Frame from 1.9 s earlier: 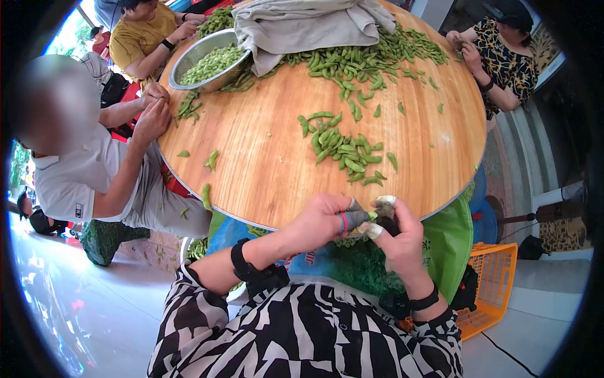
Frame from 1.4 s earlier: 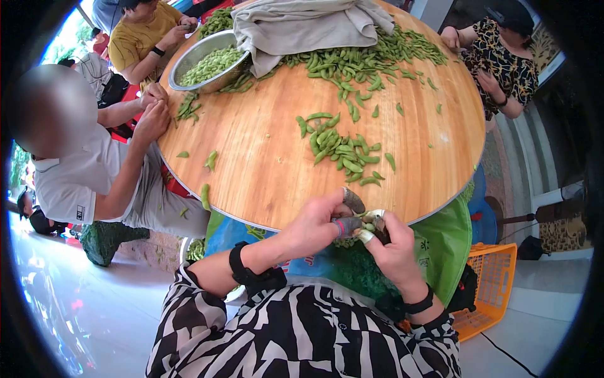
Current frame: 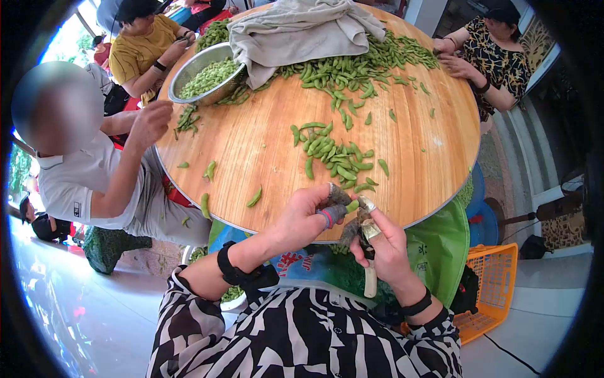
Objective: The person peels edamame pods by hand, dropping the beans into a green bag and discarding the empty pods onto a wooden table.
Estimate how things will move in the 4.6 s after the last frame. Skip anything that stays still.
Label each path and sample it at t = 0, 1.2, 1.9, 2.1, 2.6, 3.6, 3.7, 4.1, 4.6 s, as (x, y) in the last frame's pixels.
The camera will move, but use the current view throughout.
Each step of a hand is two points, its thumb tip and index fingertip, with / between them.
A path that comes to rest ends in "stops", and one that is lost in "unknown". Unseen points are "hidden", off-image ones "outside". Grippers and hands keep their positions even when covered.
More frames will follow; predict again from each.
small knife with cream handle: (369, 257) (367, 267) (371, 230) (368, 234) (376, 252) (373, 257) (373, 256) (375, 259) (371, 263)
green edamame pod: (352, 206) (350, 219) (356, 223) (353, 226) (264, 199) (251, 181) stops
green edamame pod: (310, 168) (310, 168) (310, 168) (310, 168) (310, 168) (357, 207) (357, 208) (360, 215) (356, 215)
left hand: (345, 211)/(350, 203) (322, 230)/(345, 211) (345, 219)/(350, 227) (342, 223)/(348, 233) (257, 197)/(268, 184) (352, 217)/(348, 201) (350, 219)/(347, 202) (346, 218)/(343, 204) (342, 233)/(348, 209)
right hand: (369, 222)/(355, 198) (364, 228)/(347, 209) (352, 233)/(358, 217) (356, 234)/(360, 218) (368, 255)/(370, 242) (374, 224)/(357, 201) (372, 224)/(356, 202) (370, 225)/(356, 206) (369, 226)/(353, 209)

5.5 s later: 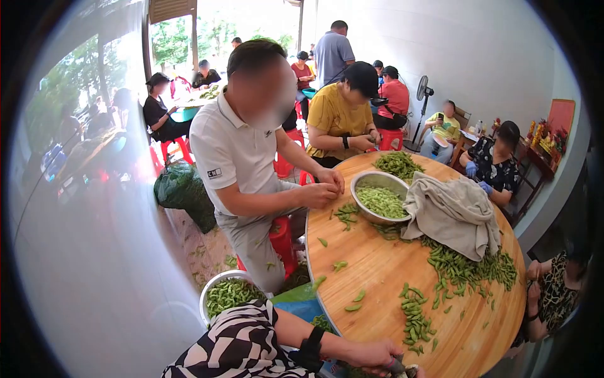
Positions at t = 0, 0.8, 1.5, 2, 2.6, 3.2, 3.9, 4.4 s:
green edamame pod: hidden hidden (383, 377) (396, 372) (398, 374) (391, 377) hidden hidden
left hand: (394, 370)/(391, 371) (387, 373)/(384, 375) (374, 377)/(373, 376) (377, 368)/(384, 364) (386, 369)/(392, 367) outside/(378, 372) (313, 272)/(319, 266) (381, 345)/(393, 344)
right hand: (402, 372)/(404, 372) outside outside/(388, 377) (402, 371)/(395, 372) outside/(396, 377) outside outside/(407, 376) outside

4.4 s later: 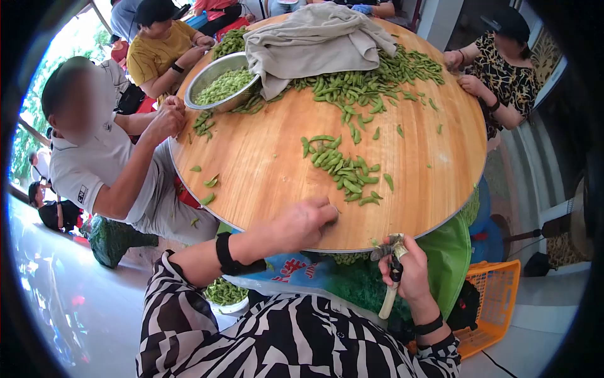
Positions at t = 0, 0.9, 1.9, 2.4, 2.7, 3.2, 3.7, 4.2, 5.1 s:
small knife with cream handle: (394, 279) (378, 276) (370, 276) (370, 277) (370, 274) (377, 241) (376, 269) (381, 276) (369, 273)
green edamame pod: hidden (356, 215) (361, 234) (363, 230) (367, 224) (366, 232) (298, 200) (240, 172) (240, 172)
green edamame pod: hidden hidden hidden (324, 198) (324, 198) (324, 198) (324, 198) (337, 210) (358, 229)
left hand: (319, 225)/(331, 215) (344, 224)/(348, 210) (342, 234)/(346, 223) (337, 237)/(350, 222) (350, 226)/(350, 218) (348, 223)/(348, 225) (283, 220)/(285, 209) (327, 206)/(328, 197) (348, 230)/(347, 207)
right hand: (398, 248)/(386, 240) (381, 240)/(366, 222) (370, 243)/(355, 225) (370, 242)/(356, 221) (371, 238)/(358, 218) (356, 238)/(364, 224) (370, 269)/(369, 257) (380, 248)/(367, 234) (365, 243)/(355, 222)

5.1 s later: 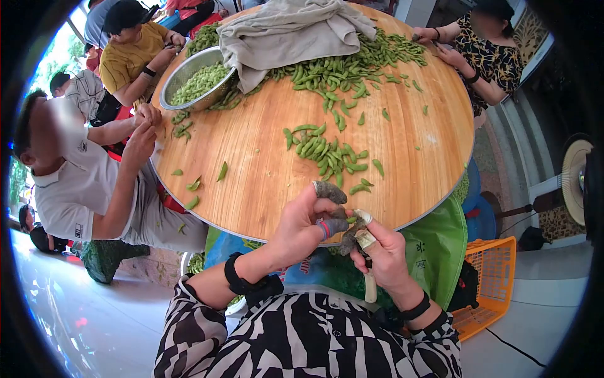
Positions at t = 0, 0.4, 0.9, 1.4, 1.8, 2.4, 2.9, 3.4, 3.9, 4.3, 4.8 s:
small knife with cream handle: (368, 266) (373, 252) (381, 257) (392, 259) (385, 263) (375, 264) (380, 270) (386, 272) (384, 270) (379, 257) (384, 268)
green edamame pod: (352, 220) (357, 237) (220, 201) stops
green edamame pod: (358, 189) (358, 189) (358, 189) (370, 199) (373, 212) (363, 217) (369, 218) (376, 225) (377, 237) (380, 246) (384, 257)
left hand: (342, 223)/(339, 198) (350, 230)/(354, 210) (295, 207)/(297, 198) (366, 212)/(364, 205) (367, 219)/(361, 192) (353, 220)/(348, 189) (353, 231)/(358, 213) (363, 220)/(366, 218) (361, 247)/(364, 236) (364, 252)/(367, 240) (363, 260)/(373, 245)
right hand: (361, 235)/(348, 213) (357, 247)/(358, 223) (365, 259)/(360, 242) (396, 233)/(383, 209) (387, 228)/(370, 209) (371, 230)/(359, 209) (382, 229)/(365, 210) (385, 233)/(368, 215) (387, 234)/(381, 238) (382, 231)/(364, 235) (389, 255)/(382, 255)

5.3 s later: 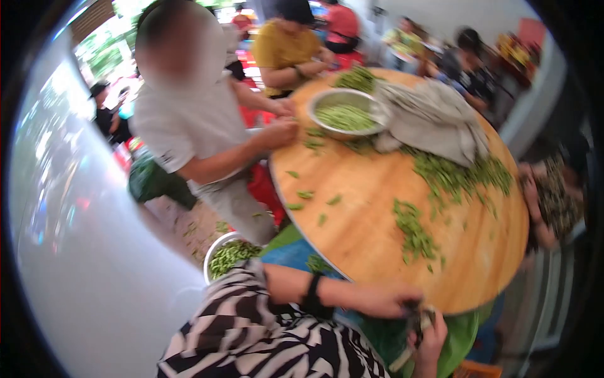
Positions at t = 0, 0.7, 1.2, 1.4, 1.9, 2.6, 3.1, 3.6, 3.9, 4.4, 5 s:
small knife with cream handle: (413, 342) (408, 342) (416, 331) (417, 324) (414, 326) (417, 331) (414, 328) (431, 309) (422, 308) (414, 317) (412, 325)
green edamame pod: hidden hidden hidden (433, 279) (425, 284) (424, 297) (423, 288) (420, 288) (415, 298) (409, 309) (402, 317)
small pile of edamame pods: (414, 232) (417, 235) (420, 249) stops
left hand: (401, 313)/(409, 306) (404, 209)/(406, 206) (420, 240)/(422, 235) (423, 279)/(431, 269) (414, 286)/(424, 275) (414, 285)/(421, 281) (417, 282)/(420, 281) (409, 288)/(414, 290) (396, 301)/(405, 302) (389, 313)/(396, 312) (390, 314)/(399, 312)
right hand: (424, 320)/(422, 313) (421, 318)/(411, 308) (431, 307)/(425, 288) (432, 302)/(430, 279) (431, 300)/(425, 282) (431, 306)/(424, 289) (429, 301)/(424, 283) (422, 299)/(430, 289) (414, 305)/(427, 296) (408, 315)/(417, 308) (408, 324)/(416, 319)

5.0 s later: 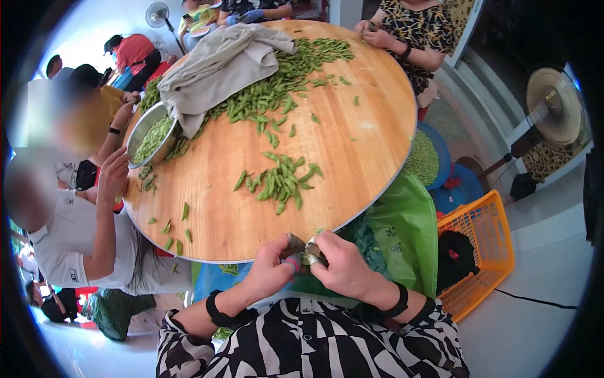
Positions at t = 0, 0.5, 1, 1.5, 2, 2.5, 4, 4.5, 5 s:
small knife with cream handle: (321, 258) (340, 259) (342, 261) (338, 273) (325, 266) (304, 261) (327, 258) (319, 236) (321, 249)
green edamame pod: (306, 257) (324, 262) hidden hidden hidden hidden hidden hidden hidden
long green edamame pod: (240, 180) (240, 180) (240, 180) (241, 178) (253, 184) (291, 217) (304, 224) (311, 230) (313, 248)
left hand: (295, 263)/(303, 253) (310, 272)/(318, 256) (206, 277)/(206, 271) (232, 189)/(230, 182) (242, 193)/(241, 184) (271, 226)/(269, 208) (283, 222)/(291, 223) (291, 250)/(292, 245) (290, 268)/(290, 261)
right hand: (316, 260)/(318, 250) (334, 265)/(337, 254) (328, 265)/(328, 256) (327, 246)/(315, 245) (316, 239)/(300, 232) (294, 227)/(280, 214) (315, 228)/(300, 220) (308, 237)/(308, 219) (314, 252)/(314, 239)

